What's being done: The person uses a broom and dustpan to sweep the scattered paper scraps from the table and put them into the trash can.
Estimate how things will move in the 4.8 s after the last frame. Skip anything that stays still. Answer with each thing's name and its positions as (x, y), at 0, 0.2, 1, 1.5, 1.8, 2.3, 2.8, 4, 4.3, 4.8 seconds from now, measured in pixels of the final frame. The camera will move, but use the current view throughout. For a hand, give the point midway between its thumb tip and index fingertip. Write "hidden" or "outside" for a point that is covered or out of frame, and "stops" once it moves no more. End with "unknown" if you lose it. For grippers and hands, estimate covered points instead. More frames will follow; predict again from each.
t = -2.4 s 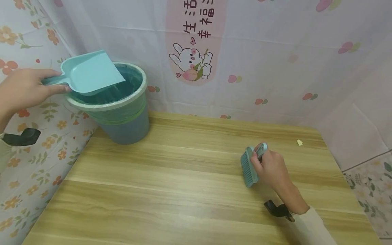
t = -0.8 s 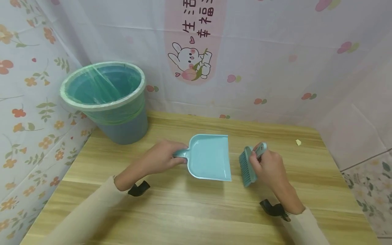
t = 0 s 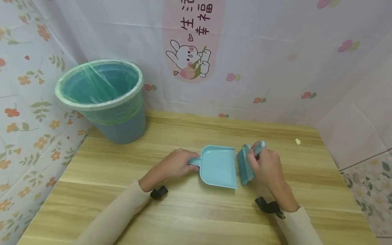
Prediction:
light blue hand broom: (246, 163) (247, 163) (247, 164) (253, 161) (281, 155) (318, 144) (304, 139) (256, 168) (238, 168) (235, 161)
yellow paper scraps: (298, 142) (298, 142) (298, 142) (298, 142) (298, 142) (298, 142) (298, 142) (249, 169) (233, 169) (218, 169)
right hand: (255, 153) (256, 152) (256, 153) (262, 151) (291, 143) (333, 137) (313, 135) (260, 162) (243, 162) (243, 152)

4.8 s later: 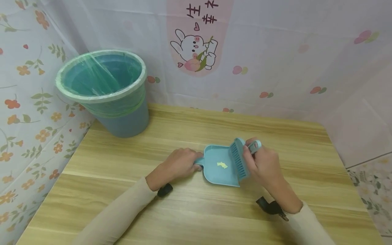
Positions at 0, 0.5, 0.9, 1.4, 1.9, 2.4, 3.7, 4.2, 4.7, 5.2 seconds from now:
light blue dustpan: (219, 165) (220, 165) (219, 164) (220, 165) (220, 166) (213, 150) (179, 98) (152, 80) (120, 66) (96, 68)
light blue hand broom: (241, 158) (252, 161) (237, 163) (253, 156) (250, 160) stops
yellow paper scraps: (222, 165) (222, 165) (223, 166) (220, 165) (220, 165) (214, 150) (181, 99) (155, 83) (124, 70) (99, 71)
left hand: (203, 166) (204, 164) (204, 165) (204, 166) (202, 166) (194, 151) (156, 99) (126, 82) (94, 72) (67, 70)
right hand: (249, 148) (257, 157) (243, 153) (260, 144) (257, 147) stops

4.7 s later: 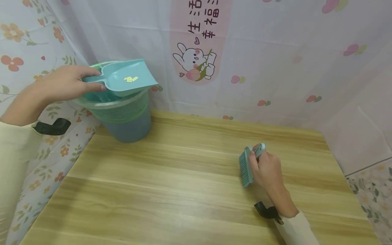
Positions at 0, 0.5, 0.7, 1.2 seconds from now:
light blue dustpan: (127, 76) (104, 77) (102, 79) (104, 81)
yellow paper scraps: (130, 79) (107, 80) (106, 82) hidden
left hand: (103, 80) (78, 79) (77, 79) (74, 73)

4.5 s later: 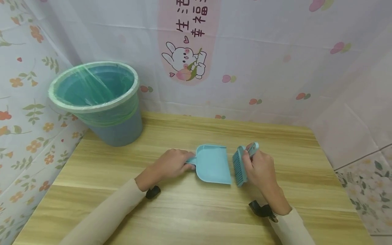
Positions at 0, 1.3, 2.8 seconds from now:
light blue hand broom: (241, 164) (237, 160) (214, 168)
right hand: (249, 153) (241, 154) (214, 187)

